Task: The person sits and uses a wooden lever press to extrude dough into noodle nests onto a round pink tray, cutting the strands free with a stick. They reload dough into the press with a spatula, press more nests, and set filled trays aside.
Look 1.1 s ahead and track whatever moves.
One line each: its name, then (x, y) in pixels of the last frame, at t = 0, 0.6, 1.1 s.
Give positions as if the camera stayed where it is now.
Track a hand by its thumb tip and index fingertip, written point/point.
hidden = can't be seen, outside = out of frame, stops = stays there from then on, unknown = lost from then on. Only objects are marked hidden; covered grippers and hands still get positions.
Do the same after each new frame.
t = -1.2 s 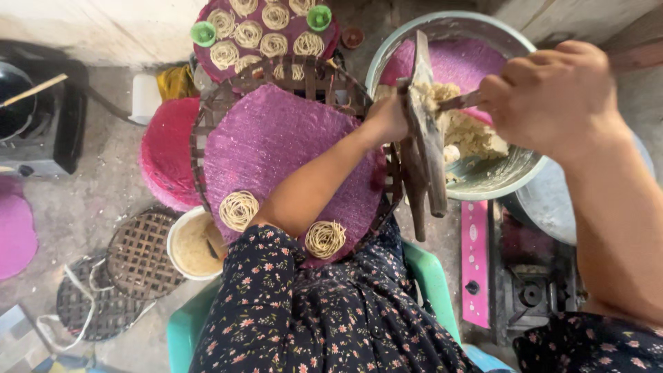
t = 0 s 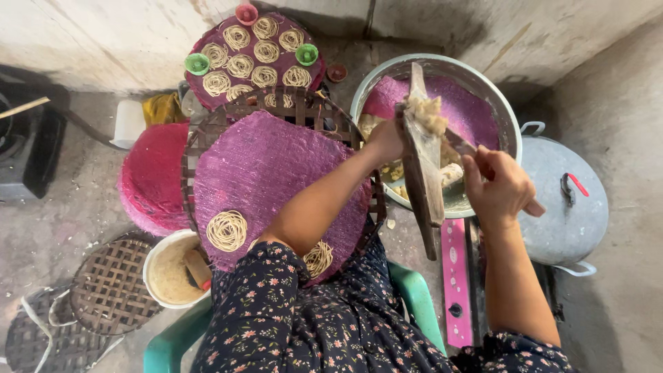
wooden press half with dough barrel: (425, 140) (319, 114) (321, 152)
wooden press half with white plunger: (418, 192) (408, 190) (419, 159)
wooden-handled spatula: (474, 155) (466, 203) (466, 203)
left hand: (407, 143)/(404, 140) (357, 136)/(365, 113) (337, 184)/(344, 144)
right hand: (468, 158)/(483, 158) (466, 194)/(431, 181) (404, 194)/(427, 126)

